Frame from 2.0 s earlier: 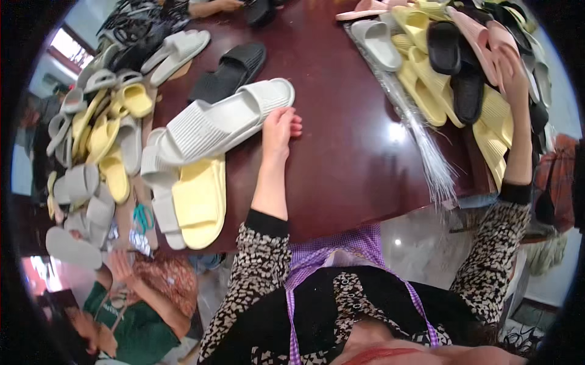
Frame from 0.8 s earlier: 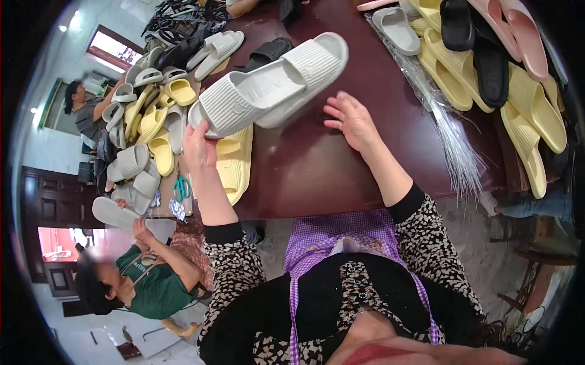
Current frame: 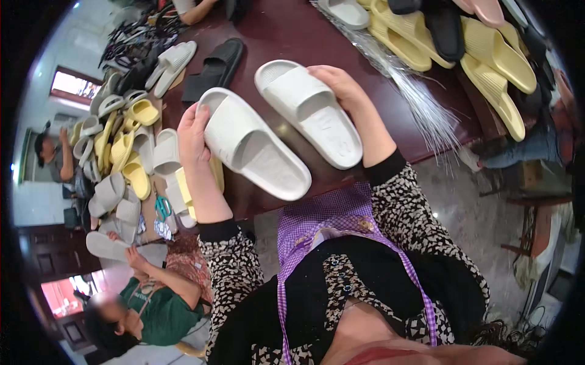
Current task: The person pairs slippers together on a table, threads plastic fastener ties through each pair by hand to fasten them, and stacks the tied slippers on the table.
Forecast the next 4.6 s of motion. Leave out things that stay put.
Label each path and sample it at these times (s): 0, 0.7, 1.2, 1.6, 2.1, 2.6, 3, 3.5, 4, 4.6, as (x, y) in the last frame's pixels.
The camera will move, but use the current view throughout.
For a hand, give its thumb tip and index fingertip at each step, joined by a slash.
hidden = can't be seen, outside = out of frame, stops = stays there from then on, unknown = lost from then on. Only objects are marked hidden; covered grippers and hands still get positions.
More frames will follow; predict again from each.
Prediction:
light gray ribbed slipper: (253, 144) (221, 192) (264, 128) stops
light gray ribbed slipper: (308, 113) (237, 156) (303, 115) stops
thin clear plastic fastener tie: hidden hidden hidden hidden (320, 63) (355, 84) (338, 124) (321, 111) (331, 165) (320, 154)
left hand: (202, 108)/(202, 101) (180, 181)/(177, 175) (158, 208)/(154, 204) (147, 210)/(143, 205) (147, 202)/(144, 196) (209, 162)/(200, 152) (331, 120)/(332, 111) (314, 116)/(316, 111) (321, 165)/(325, 161) (310, 147)/(319, 145)
right hand: (314, 66)/(306, 71) (209, 117)/(209, 110) (226, 114)/(225, 110) (319, 55)/(315, 50) (330, 56)/(328, 52) (361, 87)/(361, 84) (349, 126)/(347, 124) (327, 79)/(324, 67) (329, 74)/(325, 64) (375, 100)/(373, 84)

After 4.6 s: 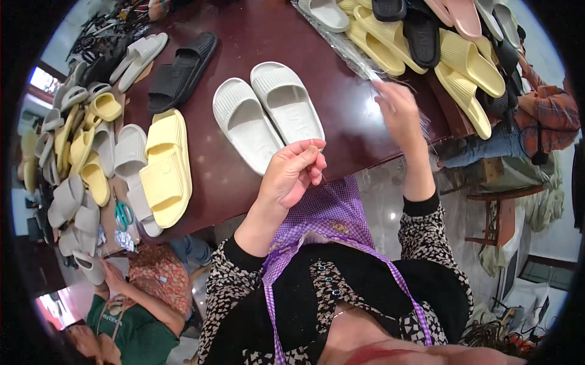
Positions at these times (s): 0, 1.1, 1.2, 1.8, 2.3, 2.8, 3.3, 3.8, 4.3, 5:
thin clear plastic fastener tie: (323, 153) (348, 159) (344, 159) (303, 111) (296, 91) (264, 87) (262, 71) (277, 93) (283, 88) (285, 99)
left hand: (312, 146)/(321, 144) (322, 183)/(323, 176) (323, 182)/(323, 177) (291, 120)/(289, 119) (288, 122)/(287, 120) (287, 124)/(286, 121) (288, 121)/(286, 115) (276, 91)/(279, 89) (271, 94)/(274, 91) (278, 100)/(284, 102)
right hand: (378, 100)/(376, 84) (342, 128)/(336, 124) (336, 129)/(330, 127) (323, 103)/(315, 99) (303, 70)/(308, 68) (259, 81)/(259, 79) (268, 75)/(270, 78) (283, 104)/(282, 105) (292, 95)/(289, 93) (293, 98)/(289, 95)

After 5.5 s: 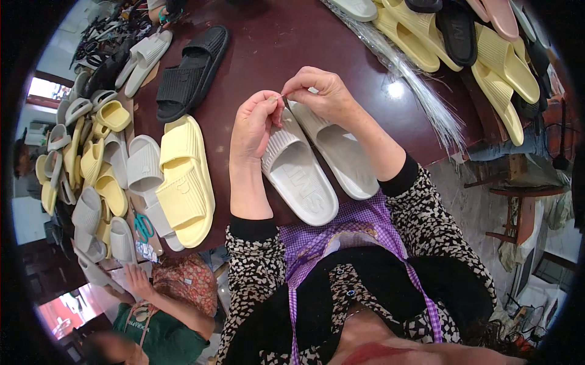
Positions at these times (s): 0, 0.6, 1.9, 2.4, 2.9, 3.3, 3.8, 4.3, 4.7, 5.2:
thin clear plastic fastener tie: (282, 97) (282, 91) (282, 89) (277, 88) (278, 87) (264, 84) (241, 87) (241, 87) (241, 87) hidden
left hand: (274, 100)/(281, 101) (275, 94)/(275, 91) (277, 92)/(278, 91) (265, 88)/(266, 88) (266, 90)/(266, 87) (238, 88)/(239, 86) (221, 90)/(220, 87) (224, 95)/(216, 89) (219, 94)/(215, 87) (210, 99)/(206, 93)
right hand: (292, 95)/(286, 93) (292, 94)/(290, 93) (289, 91)/(289, 89) (292, 88)/(289, 83) (292, 89)/(290, 85) (305, 66)/(302, 61) (388, 32)/outside unknown

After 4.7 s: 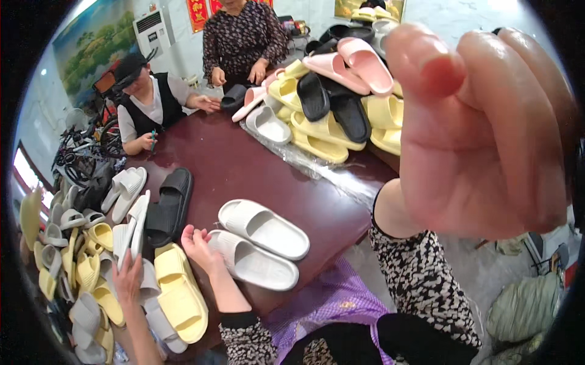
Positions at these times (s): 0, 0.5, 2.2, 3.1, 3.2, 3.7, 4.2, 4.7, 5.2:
light gray ribbed slipper: (253, 261) (253, 261) (363, 29) (340, 37) stops
light gray ribbed slipper: (263, 229) (263, 229) (384, 19) (347, 22) (348, 23) (357, 31) stops
black ribbed slipper: (165, 220) (165, 220) (165, 220) (165, 220) (165, 220) (165, 220) (165, 223) (190, 200) (214, 208)
black ribbed slipper: (176, 187) (176, 187) (176, 187) (176, 187) (176, 187) (176, 187) (174, 191) (197, 156) (247, 166)
left hand: (197, 231)/(193, 226) (191, 235)/(186, 231) (192, 240)/(188, 235) (200, 234)/(197, 231) (201, 233)/(198, 230) (179, 240)/(172, 240) (162, 230)/(153, 234) (176, 228)/(176, 221) (192, 233)/(190, 223)
right hand: (484, 163)/(461, 199) (283, 229)/(280, 222) (379, 43)/(378, 24) (349, 43)/(344, 32) (318, 60)/(307, 47) (242, 236)/(236, 235) (241, 239)/(236, 237) (251, 188)/(250, 179) (267, 168)/(262, 163)

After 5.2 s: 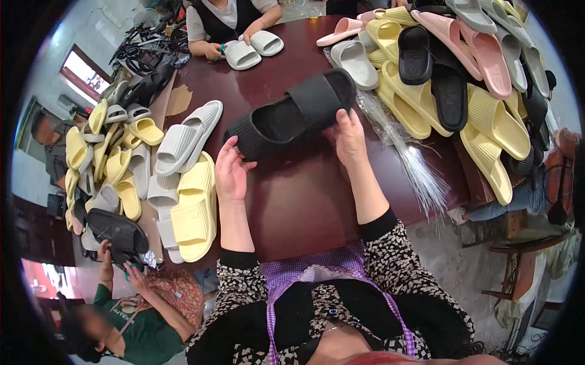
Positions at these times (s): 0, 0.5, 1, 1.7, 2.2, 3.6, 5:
black ribbed slipper: (270, 128) (252, 136) (296, 107) stops
black ribbed slipper: (320, 98) (332, 113) (320, 170) (306, 158) stops
left hand: (233, 149)/(235, 137) (205, 148)/(208, 139) (242, 139)/(241, 130) (213, 156)/(211, 148) (248, 154)/(244, 147) (243, 152)/(239, 144) (386, 143)/(394, 133)
right hand: (342, 109)/(339, 101) (367, 108)/(355, 102) (337, 113)/(330, 111) (340, 104)/(337, 100) (340, 165)/(335, 159) (423, 160)/(425, 160) (510, 215)/(506, 210)

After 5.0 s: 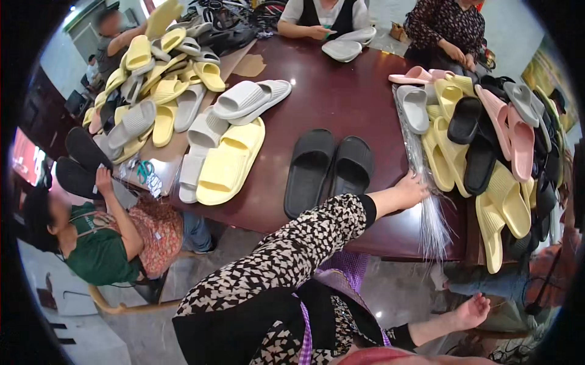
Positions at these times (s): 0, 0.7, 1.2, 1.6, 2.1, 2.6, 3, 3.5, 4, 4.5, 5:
thin clear plastic fastener tie: hidden (451, 174) (393, 133) (367, 110) (342, 102) (374, 125) (392, 139) (383, 145) (379, 177) (385, 131) (385, 130)
left hand: (417, 199)/(428, 194) (444, 175)/(445, 166) (400, 146)/(396, 144) (390, 152)/(385, 152) (332, 107)/(332, 106) (332, 107)/(331, 109) (392, 161)/(392, 162) (377, 182)/(376, 182) (375, 180)/(374, 180) (382, 133)/(377, 134) (383, 128)/(378, 129)
right hand: (487, 309)/(487, 303) (456, 195)/(455, 196) (454, 160)/(452, 162) (437, 140)/(434, 141) (414, 137)/(407, 132) (406, 146)/(402, 138) (399, 158)/(400, 148) (388, 184)/(391, 180) (388, 180)/(392, 180) (390, 133)/(389, 130) (402, 110)/(405, 115)

